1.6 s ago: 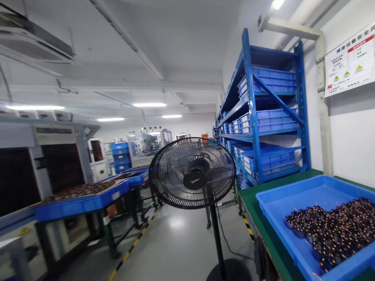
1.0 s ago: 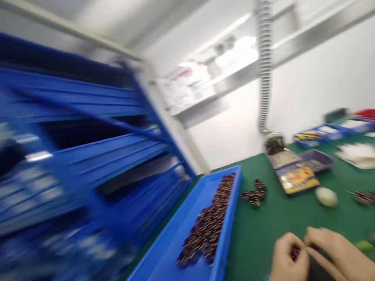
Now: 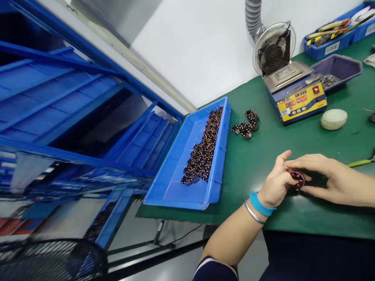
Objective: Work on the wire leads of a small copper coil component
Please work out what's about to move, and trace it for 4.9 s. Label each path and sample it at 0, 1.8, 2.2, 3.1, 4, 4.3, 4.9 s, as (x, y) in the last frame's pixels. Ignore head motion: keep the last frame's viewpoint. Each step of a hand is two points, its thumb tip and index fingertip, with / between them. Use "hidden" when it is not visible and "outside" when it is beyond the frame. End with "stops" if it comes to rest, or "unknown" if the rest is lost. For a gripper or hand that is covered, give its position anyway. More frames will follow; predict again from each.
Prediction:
small red-wound coil component: (297, 181) outside stops
small red-wound coil component: hidden outside outside (293, 159) (299, 165) (304, 170) (308, 172)
green-handled cutting pliers: (366, 161) (290, 152) (278, 151) (262, 146) stops
left hand: (298, 182)/(294, 154) (304, 176)/(294, 164) (301, 176)/(294, 159) (294, 164)/(302, 159) (309, 178)/(297, 165) unknown
right hand: (301, 183)/(286, 167) (350, 161)/(346, 140) outside (297, 167)/(291, 152) (300, 165)/(305, 174) (302, 176)/(307, 176) (303, 175)/(308, 175)

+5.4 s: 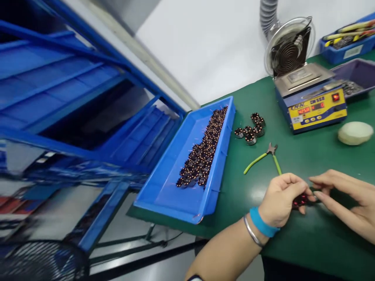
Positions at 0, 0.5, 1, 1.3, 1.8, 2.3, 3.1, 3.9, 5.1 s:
small red-wound coil component: (299, 199) (296, 200) (301, 205) (299, 204) (299, 203) (300, 205) (299, 204) (299, 199) (317, 198)
left hand: (313, 183)/(304, 189) (317, 186)/(306, 193) (316, 196)/(308, 195) (316, 193)/(308, 195) (317, 193)/(308, 197) (318, 195)/(309, 196) (316, 193)/(308, 196) (316, 197)/(310, 204) unknown
right hand: (319, 194)/(309, 186) (318, 196)/(310, 194) (316, 194)/(320, 206) (320, 194)/(316, 198) (320, 196)/(316, 199) (321, 197)/(315, 197) (321, 198)/(315, 197) (313, 194)/(319, 206) (319, 194)/(316, 199)

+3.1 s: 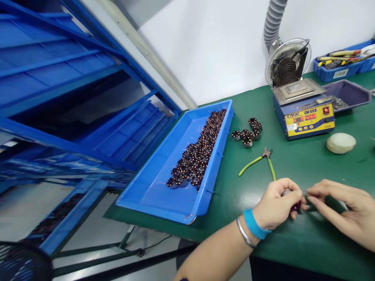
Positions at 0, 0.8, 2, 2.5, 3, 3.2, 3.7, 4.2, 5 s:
small red-wound coil component: (293, 203) (292, 199) (293, 198) (296, 206) (302, 206) (300, 201) (298, 204) (290, 194) (297, 203)
left hand: (308, 194)/(300, 198) (307, 199)/(302, 205) unknown
right hand: (312, 199)/(307, 199) (305, 195)/(309, 208) (311, 195)/(308, 201) (311, 198)/(309, 202) (314, 194)/(314, 199) (325, 181)/(324, 189) (312, 191)/(315, 202) (303, 202)/(291, 193) (307, 202)/(312, 214)

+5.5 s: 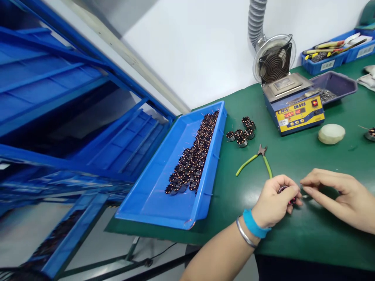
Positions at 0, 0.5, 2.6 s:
left hand: (308, 188)/(296, 193) (305, 189)/(297, 195) (312, 181)/(293, 193)

